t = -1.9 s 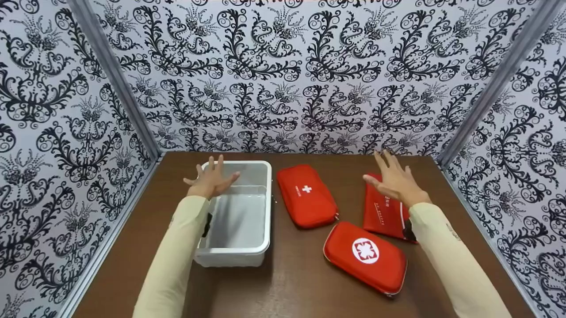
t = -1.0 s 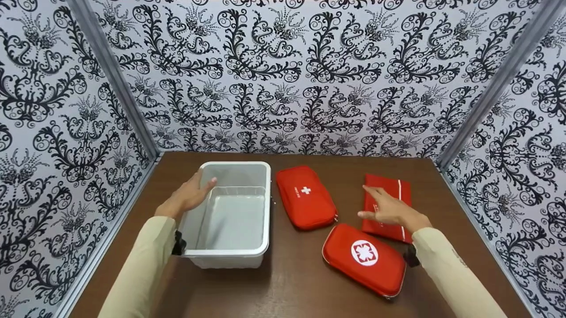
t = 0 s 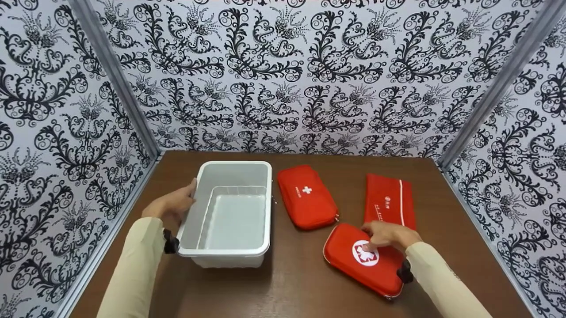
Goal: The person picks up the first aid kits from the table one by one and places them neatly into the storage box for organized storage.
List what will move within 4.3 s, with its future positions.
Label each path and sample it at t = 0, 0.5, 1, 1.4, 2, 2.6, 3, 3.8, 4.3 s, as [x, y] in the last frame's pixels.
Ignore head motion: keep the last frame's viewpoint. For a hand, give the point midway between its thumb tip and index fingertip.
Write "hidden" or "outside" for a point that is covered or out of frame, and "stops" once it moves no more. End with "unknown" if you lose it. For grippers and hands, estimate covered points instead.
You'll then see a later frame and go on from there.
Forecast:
red hard first aid case with round white emblem: [364, 259] [364, 259] [359, 257] [358, 258] [353, 250] [337, 225] [323, 215] [296, 194] [268, 186]
right hand: [365, 245] [367, 245] [363, 243] [361, 242] [358, 237] [346, 214] [334, 206] [310, 193] [283, 185]

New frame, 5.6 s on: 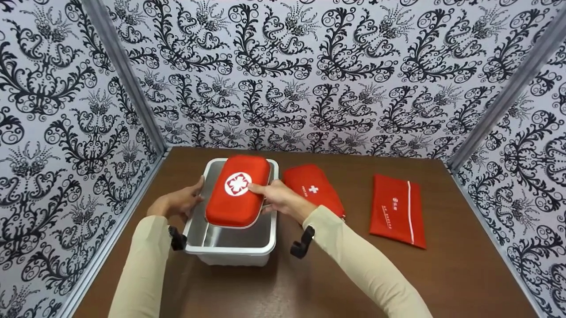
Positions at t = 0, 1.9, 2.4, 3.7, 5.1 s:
red hard first aid case with round white emblem: [238, 191] [232, 213] [232, 216] [234, 221] [234, 221]
right hand: [250, 191] [240, 211] [240, 214] [250, 204] [302, 190]

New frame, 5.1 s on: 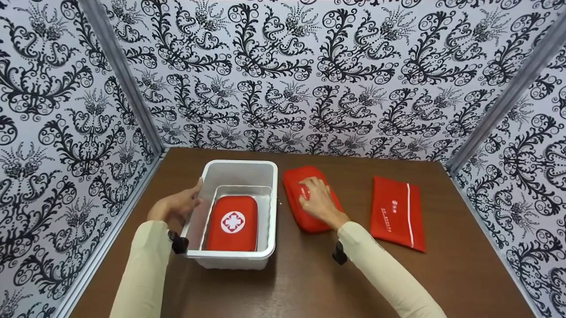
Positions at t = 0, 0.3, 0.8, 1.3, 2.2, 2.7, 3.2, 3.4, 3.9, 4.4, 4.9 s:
red soft first aid bag with white cross: [312, 198] [312, 198] [312, 198] [312, 198] [315, 202] [315, 202] [312, 202] [312, 203] [313, 197] [312, 191] [312, 185]
right hand: [301, 193] [311, 200] [322, 203] [329, 201] [329, 214] [329, 211] [332, 208] [331, 208] [330, 203] [329, 197] [332, 192]

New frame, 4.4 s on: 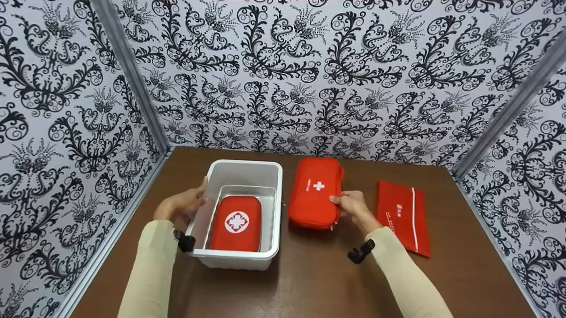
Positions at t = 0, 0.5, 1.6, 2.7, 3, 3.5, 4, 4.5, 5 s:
red soft first aid bag with white cross: [317, 193] [318, 187] [301, 183] [262, 194] [255, 199] [242, 202] [234, 207] [231, 209] [231, 211]
right hand: [333, 200] [336, 194] [322, 191] [283, 203] [275, 206] [260, 209] [247, 215] [243, 217] [245, 220]

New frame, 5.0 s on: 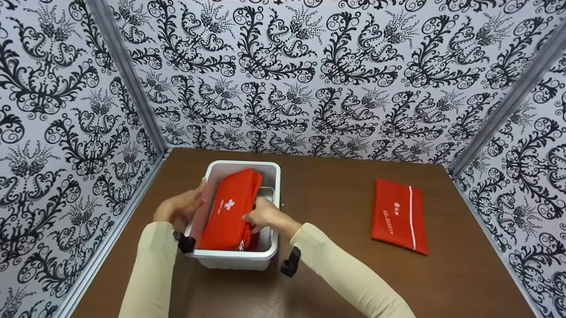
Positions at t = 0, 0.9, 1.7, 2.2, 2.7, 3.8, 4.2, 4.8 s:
right hand: [244, 220] [247, 221] [256, 210] [268, 205] [287, 205] [355, 213] [375, 220] [397, 229]

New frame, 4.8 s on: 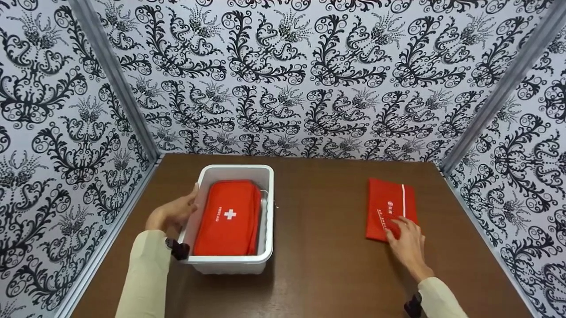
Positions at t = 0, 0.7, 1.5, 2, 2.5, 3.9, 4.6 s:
flat red pouch with white stripe: [393, 213] [393, 213] [394, 214] [394, 214] [391, 217] [387, 207] [376, 201]
right hand: [391, 228] [399, 234] [405, 238] [404, 237] [414, 237] [410, 223] [398, 218]

